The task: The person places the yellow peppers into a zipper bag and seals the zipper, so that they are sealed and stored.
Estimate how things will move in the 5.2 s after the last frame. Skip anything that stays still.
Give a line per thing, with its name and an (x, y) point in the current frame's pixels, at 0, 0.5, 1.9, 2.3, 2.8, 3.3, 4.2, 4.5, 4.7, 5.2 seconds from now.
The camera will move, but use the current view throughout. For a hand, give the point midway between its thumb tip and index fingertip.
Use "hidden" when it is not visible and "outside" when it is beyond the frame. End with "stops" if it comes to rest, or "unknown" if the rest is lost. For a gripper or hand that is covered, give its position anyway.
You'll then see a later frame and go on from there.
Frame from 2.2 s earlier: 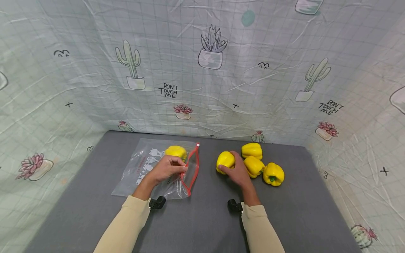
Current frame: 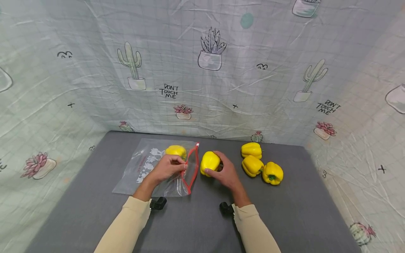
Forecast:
yellow bell pepper: (176, 153) (176, 153) (176, 153) (176, 153) (176, 153) (176, 153) (169, 152) (166, 152) (164, 151) (162, 151)
yellow bell pepper: (210, 163) (205, 164) (196, 164) (196, 164) (196, 163) (194, 162) (190, 158) (188, 157) (187, 156) (184, 156)
right hand: (209, 161) (203, 162) (194, 162) (194, 162) (192, 162) (191, 162) (188, 163) stops

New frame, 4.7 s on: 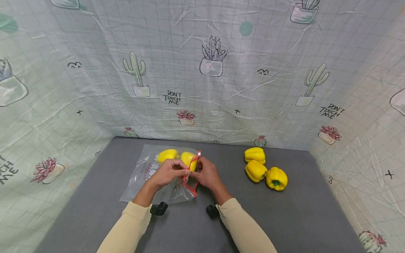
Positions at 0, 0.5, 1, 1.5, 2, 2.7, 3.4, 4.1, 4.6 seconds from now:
right hand: (191, 170) (190, 169) (188, 169) (187, 169) (190, 169) (208, 160) (236, 159) (253, 162) (253, 164)

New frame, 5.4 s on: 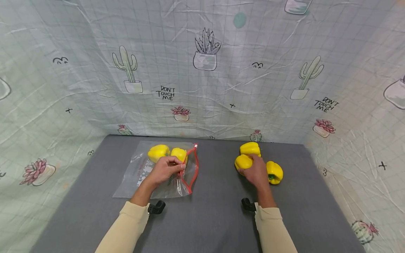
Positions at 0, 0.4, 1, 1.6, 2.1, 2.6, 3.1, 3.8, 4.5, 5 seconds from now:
yellow bell pepper: (244, 164) (241, 165) (233, 166) (224, 167) (217, 169) (211, 170) (206, 171) (199, 173) (195, 173) (191, 175)
right hand: (244, 163) (241, 164) (234, 164) (224, 166) (217, 168) (210, 170) (205, 171) (198, 172) (194, 173) (189, 175)

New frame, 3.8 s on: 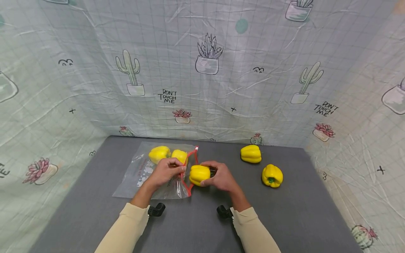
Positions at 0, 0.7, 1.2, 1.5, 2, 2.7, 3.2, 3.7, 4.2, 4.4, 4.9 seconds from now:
yellow bell pepper: (200, 175) (195, 176) (192, 178) (191, 179) (186, 178) (181, 178) stops
right hand: (199, 174) (194, 175) (190, 177) (193, 175) (192, 175) (185, 176) (185, 176) (199, 167) (251, 155) (266, 161) (272, 172)

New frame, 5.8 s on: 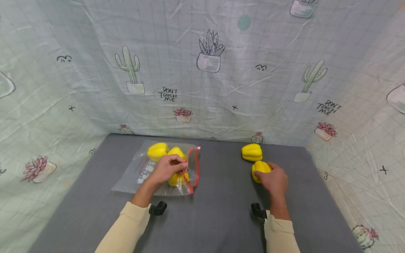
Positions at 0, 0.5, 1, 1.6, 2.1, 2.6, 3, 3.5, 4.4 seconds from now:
yellow bell pepper: (178, 178) (178, 178) (178, 178) (178, 178) (178, 178) (178, 178) (174, 178) (171, 177) (160, 172)
yellow bell pepper: (262, 172) (249, 171) (239, 171) (231, 172) (218, 173) (203, 176) (193, 179) (191, 177) (182, 179)
right hand: (262, 169) (249, 168) (240, 167) (230, 168) (216, 170) (199, 176) (192, 176) (193, 175) (189, 176)

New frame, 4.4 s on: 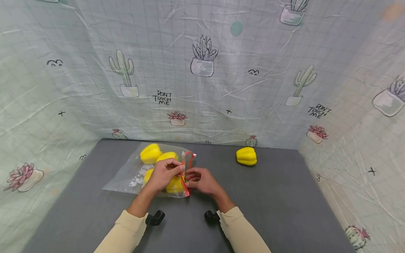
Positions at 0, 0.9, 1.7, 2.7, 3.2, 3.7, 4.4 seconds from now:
yellow bell pepper: (176, 183) (168, 183) stops
yellow bell pepper: (246, 156) (246, 156) hidden (247, 154) (242, 152) (235, 152) (227, 153)
right hand: (183, 180) (178, 178) (239, 148) (246, 153) (243, 153) (236, 153) (227, 154)

